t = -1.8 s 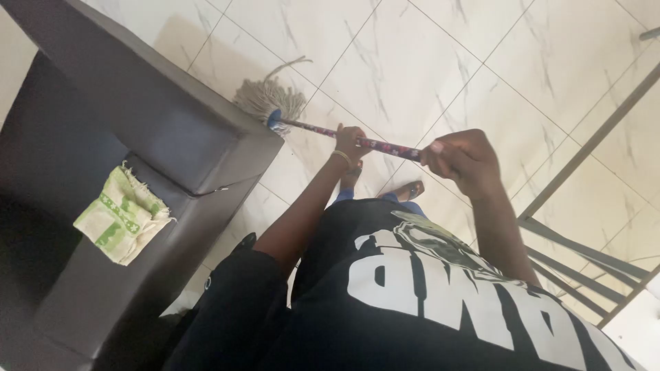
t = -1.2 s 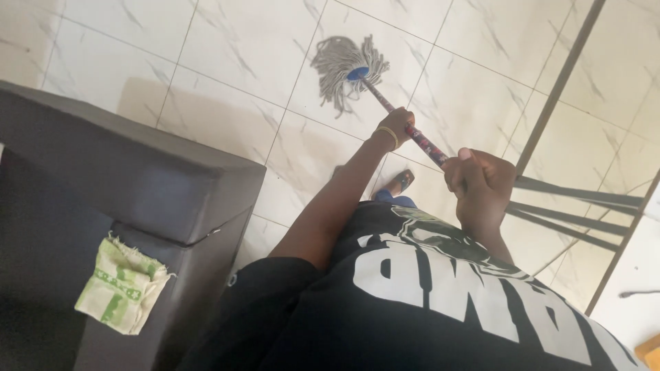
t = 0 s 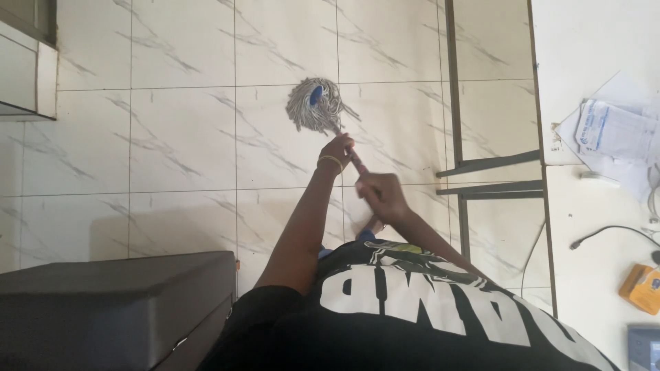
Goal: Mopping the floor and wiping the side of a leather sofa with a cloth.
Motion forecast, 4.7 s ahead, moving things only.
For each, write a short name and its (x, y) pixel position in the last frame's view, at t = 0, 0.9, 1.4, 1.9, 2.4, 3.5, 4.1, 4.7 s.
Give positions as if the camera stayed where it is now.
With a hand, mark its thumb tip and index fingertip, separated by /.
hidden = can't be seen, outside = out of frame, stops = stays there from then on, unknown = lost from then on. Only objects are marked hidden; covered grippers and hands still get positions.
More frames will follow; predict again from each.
string mop with floral handle: (336, 130) (284, 171) (383, 133) (464, 137) (403, 138) (470, 115) (477, 136) (388, 138)
left hand: (351, 153)/(351, 145) (325, 172)/(323, 173) (408, 162)/(410, 157) (467, 179)/(467, 174) (423, 174)/(414, 165) (439, 165)/(448, 148) (471, 197)/(470, 188) (401, 178)/(394, 170)
right hand: (354, 193)/(365, 201) (369, 172)/(372, 193) (431, 183)/(431, 203) (537, 198)/(519, 209) (541, 181)/(519, 190) (432, 167)/(435, 174) (649, 189)/(616, 190) (494, 191)/(484, 188)

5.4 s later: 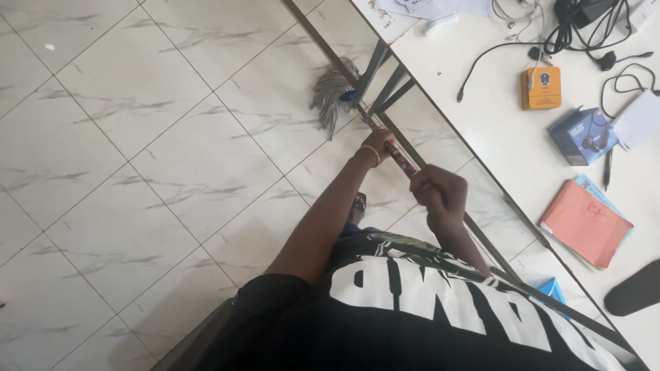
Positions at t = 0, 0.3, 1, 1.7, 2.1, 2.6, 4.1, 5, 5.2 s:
string mop with floral handle: (372, 125) (348, 146) (220, 249) (331, 190) (339, 188) (256, 238) (237, 300) (311, 312) (319, 314)
left hand: (401, 148)/(393, 143) (395, 159)/(388, 155) (270, 227)/(263, 230) (382, 197)/(374, 189) (391, 198)/(383, 190) (306, 223)/(298, 215) (296, 259)/(285, 253) (345, 247)/(340, 250) (345, 247)/(336, 251)
right hand: (427, 192)/(415, 193) (487, 179)/(468, 176) (300, 243)/(289, 250) (387, 269)/(370, 266) (465, 244)/(449, 242) (361, 219)/(351, 222) (304, 287)/(292, 293) (402, 317)/(400, 323) (402, 298)/(401, 303)

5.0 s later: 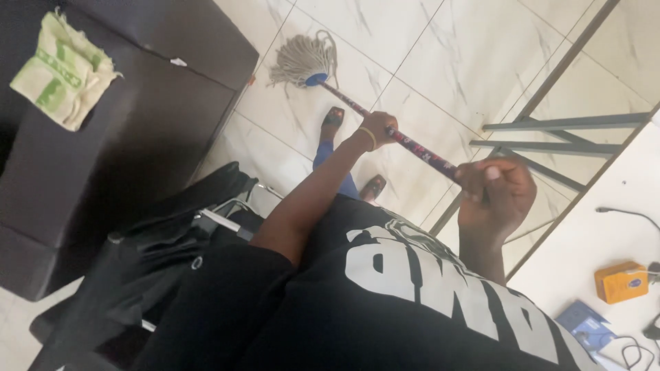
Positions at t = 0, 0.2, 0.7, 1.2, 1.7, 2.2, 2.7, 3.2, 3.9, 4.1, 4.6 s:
string mop with floral handle: (359, 109) (359, 119) (276, 158) (290, 119) (311, 92) (313, 168) (391, 107) (374, 158) (348, 187) (375, 154) (426, 198)
left hand: (399, 137)/(393, 133) (403, 136)/(393, 129) (329, 153)/(322, 155) (352, 121)/(343, 121) (367, 106)/(359, 106) (365, 168)/(357, 168) (415, 123)/(412, 115) (417, 155)/(409, 150) (386, 182)/(388, 179) (394, 167)/(393, 155) (442, 224)/(433, 189)
right hand: (486, 172)/(475, 173) (505, 166)/(490, 169) (389, 152)/(379, 155) (388, 149)/(373, 152) (424, 129)/(407, 126) (429, 165)/(416, 174) (451, 196)/(438, 198) (540, 189)/(515, 190) (400, 281)/(397, 288) (377, 261)/(373, 268) (491, 304)/(463, 309)

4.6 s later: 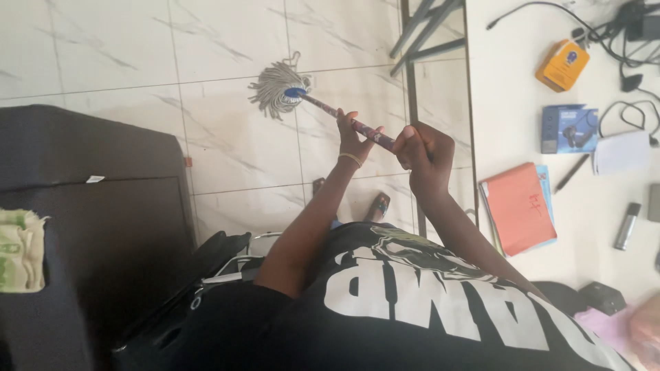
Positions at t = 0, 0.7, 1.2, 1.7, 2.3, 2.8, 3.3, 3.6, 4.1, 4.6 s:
string mop with floral handle: (332, 111) (411, 116) (332, 155) (402, 164) (439, 164) (344, 187) (374, 209) (440, 211) (447, 204) (442, 251)
left hand: (384, 131)/(355, 112) (441, 144)/(432, 141) (359, 165)/(353, 161) (428, 174)/(422, 172) (455, 181)/(437, 179) (379, 192)/(373, 190) (408, 208)/(401, 211) (438, 214)/(432, 213) (435, 225)/(438, 212) (453, 255)/(449, 244)
right hand: (408, 130)/(399, 156) (546, 146)/(522, 157) (448, 165)/(432, 174) (490, 223)/(483, 234) (523, 233)/(511, 239) (484, 209)/(468, 215) (471, 281)/(467, 290) (493, 317)/(486, 321) (459, 290)/(456, 293) (497, 355)/(490, 363)

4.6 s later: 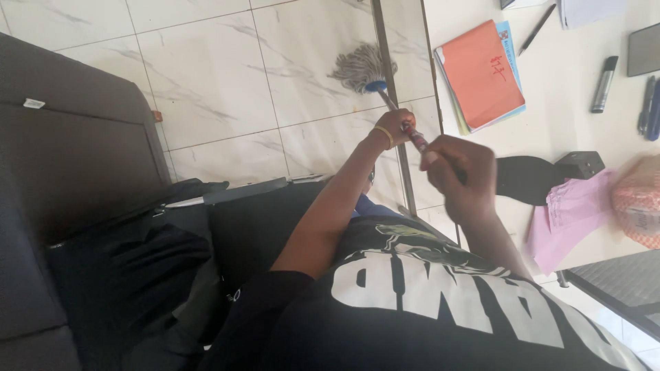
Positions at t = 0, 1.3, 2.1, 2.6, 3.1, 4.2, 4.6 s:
string mop with floral handle: (392, 106) (388, 108) (345, 137) (279, 152) (346, 116) (384, 197) (395, 206)
left hand: (419, 139)/(414, 127) (414, 134)/(408, 126) (392, 143)/(383, 143) (319, 153)/(310, 150) (391, 126)/(380, 123) (399, 187)/(383, 183) (394, 197)/(391, 187)
right hand: (432, 157)/(428, 171) (413, 186)/(406, 190) (519, 146)/(496, 150) (375, 173)/(361, 180) (410, 191)/(396, 196) (425, 232)/(418, 215) (380, 230)/(382, 227)

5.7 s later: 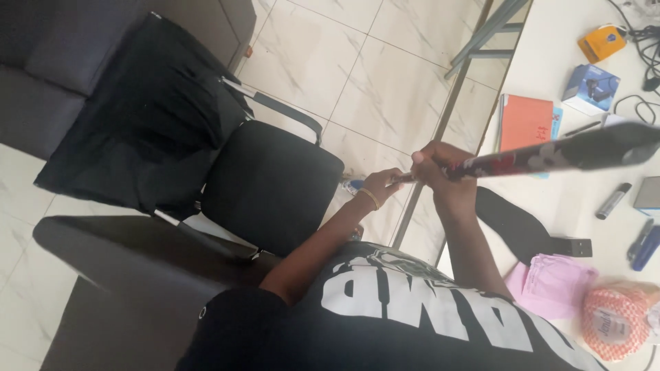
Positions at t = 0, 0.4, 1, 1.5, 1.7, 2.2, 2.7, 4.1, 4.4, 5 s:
string mop with floral handle: (415, 176) (396, 152) (357, 182) (335, 246) (340, 268) (380, 305) (425, 348) outside outside outside
left hand: (403, 184)/(401, 176) (391, 177)/(388, 167) (375, 208)/(365, 199) (347, 286)/(336, 274) (349, 311)/(335, 290) (398, 357)/(390, 342) outside outside outside outside
right hand: (416, 157)/(418, 172) (379, 174)/(382, 155) (349, 221)/(339, 207) (327, 247)/(324, 237) (325, 266)/(323, 264) (353, 297)/(353, 289) (393, 334)/(397, 324) outside outside outside

